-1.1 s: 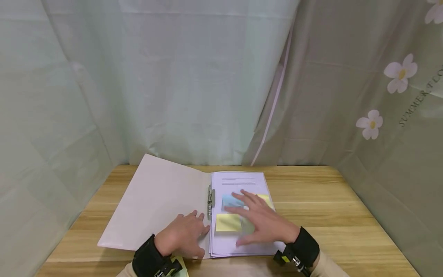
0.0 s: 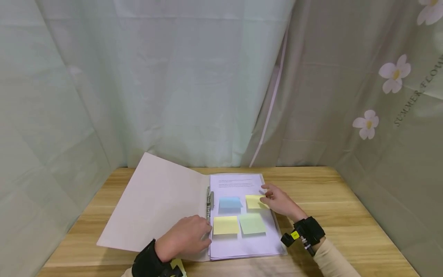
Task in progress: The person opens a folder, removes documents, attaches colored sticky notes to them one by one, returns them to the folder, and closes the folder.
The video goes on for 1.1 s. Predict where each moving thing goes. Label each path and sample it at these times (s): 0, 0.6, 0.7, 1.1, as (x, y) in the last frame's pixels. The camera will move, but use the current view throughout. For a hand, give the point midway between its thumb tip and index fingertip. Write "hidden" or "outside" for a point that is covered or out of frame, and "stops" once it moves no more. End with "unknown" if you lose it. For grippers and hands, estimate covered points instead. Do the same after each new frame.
left hand: (201, 240) (214, 250) stops
right hand: (253, 194) (253, 195) (253, 194) (238, 186)

